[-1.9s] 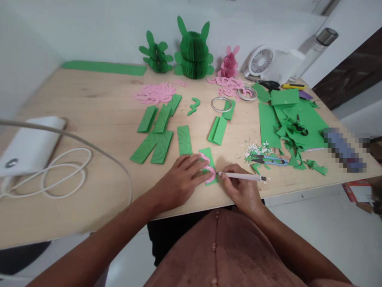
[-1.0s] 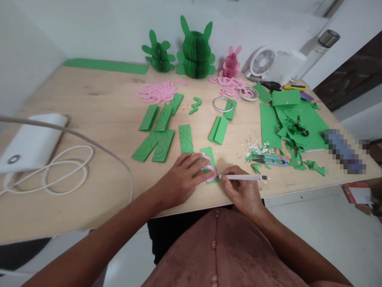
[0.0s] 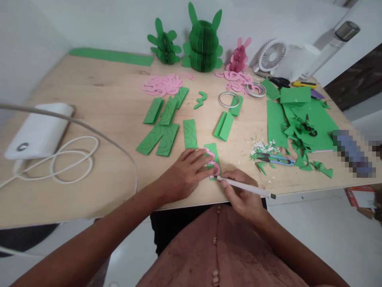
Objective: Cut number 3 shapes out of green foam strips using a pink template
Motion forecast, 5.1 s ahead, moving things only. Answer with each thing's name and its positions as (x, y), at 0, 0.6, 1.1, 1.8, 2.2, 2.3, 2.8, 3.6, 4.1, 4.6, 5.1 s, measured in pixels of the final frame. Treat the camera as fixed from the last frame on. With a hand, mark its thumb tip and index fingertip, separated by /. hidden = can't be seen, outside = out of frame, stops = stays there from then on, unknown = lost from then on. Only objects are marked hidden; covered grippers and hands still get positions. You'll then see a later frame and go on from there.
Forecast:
white pen: (246, 187) (238, 197) (239, 198) (241, 193) (244, 186) (242, 186) (241, 188) (240, 189) (241, 189) (243, 188) (244, 186)
left hand: (202, 175)/(217, 171) (201, 175)/(216, 172) (205, 176)/(217, 172) (211, 173)/(215, 172) stops

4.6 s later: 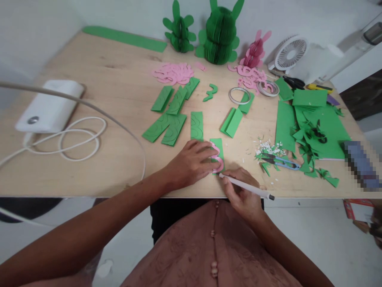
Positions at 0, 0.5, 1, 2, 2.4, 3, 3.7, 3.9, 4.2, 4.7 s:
white pen: (246, 187) (248, 185) (249, 184) (252, 183) (254, 182) (246, 188) (243, 188) (242, 188) (245, 188) (254, 183)
right hand: (226, 178)/(219, 178) (228, 177)/(222, 178) (230, 176)/(224, 177) (232, 175)/(227, 176) (233, 175)/(228, 176) (225, 180)/(219, 178) (221, 181)/(216, 178) (222, 181)/(216, 178) (224, 180)/(217, 178) (233, 175)/(229, 175)

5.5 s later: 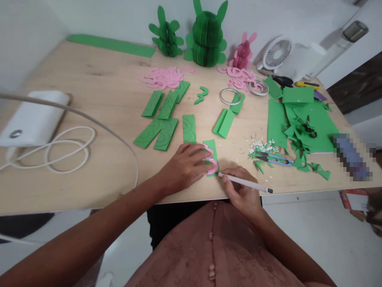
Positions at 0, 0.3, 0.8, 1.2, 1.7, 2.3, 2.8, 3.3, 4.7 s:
right hand: (225, 176)/(221, 177) (226, 175)/(221, 177) (227, 175)/(223, 175) (228, 174)/(223, 174) (227, 172)/(222, 172) (226, 173)/(220, 171) (225, 172)/(219, 170) (224, 170)/(218, 168) (228, 175)/(223, 173)

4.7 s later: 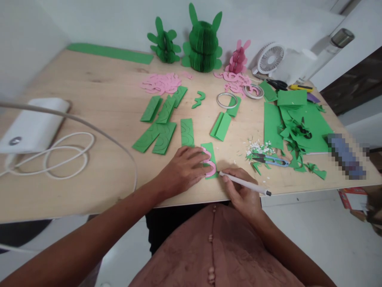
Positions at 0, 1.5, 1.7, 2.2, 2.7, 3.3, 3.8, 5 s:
white pen: (245, 183) (242, 186) (238, 190) (239, 189) (242, 185) (243, 186) (236, 191) (232, 195)
left hand: (205, 173)/(213, 171) (205, 172)/(213, 170) (205, 173)/(213, 171) (206, 173)/(213, 170) (205, 173)/(213, 170) (205, 173)/(213, 170) (205, 173)/(213, 171) (202, 172)/(211, 158)
right hand: (226, 177)/(221, 175) (222, 180)/(217, 180) (219, 183)/(214, 182) (220, 182)/(215, 182) (223, 179)/(218, 180) (223, 180)/(219, 180) (221, 181)/(213, 172) (220, 182)/(213, 175)

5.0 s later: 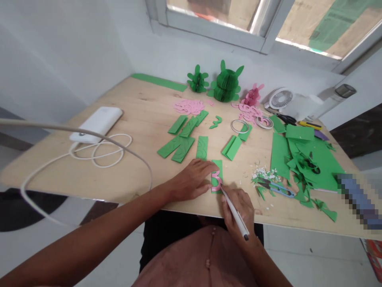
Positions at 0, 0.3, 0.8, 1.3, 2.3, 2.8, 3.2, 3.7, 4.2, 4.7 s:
white pen: (235, 212) (235, 212) (235, 212) (237, 209) (227, 199) (227, 198) (229, 198) (236, 173) (232, 171) (232, 172)
left hand: (210, 185)/(219, 173) (211, 185)/(219, 167) (212, 187)/(219, 164) stops
right hand: (225, 197)/(219, 189) (225, 198)/(219, 190) (226, 198)/(219, 189) (226, 195)/(220, 186) (221, 184)/(214, 175) (221, 184)/(214, 174) (221, 183)/(214, 175) (221, 171)/(221, 168) (217, 168)/(217, 168) (217, 169)/(216, 168)

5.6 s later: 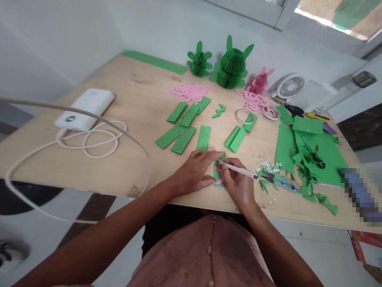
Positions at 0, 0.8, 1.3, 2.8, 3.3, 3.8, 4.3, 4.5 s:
white pen: (238, 170) (240, 174) (240, 176) (247, 176) (243, 185) (240, 182) stops
right hand: (223, 166)/(221, 165) (225, 169)/(223, 169) (226, 171)/(224, 170) (230, 170)/(228, 169) (225, 179)/(224, 177) (223, 177)/(221, 175) stops

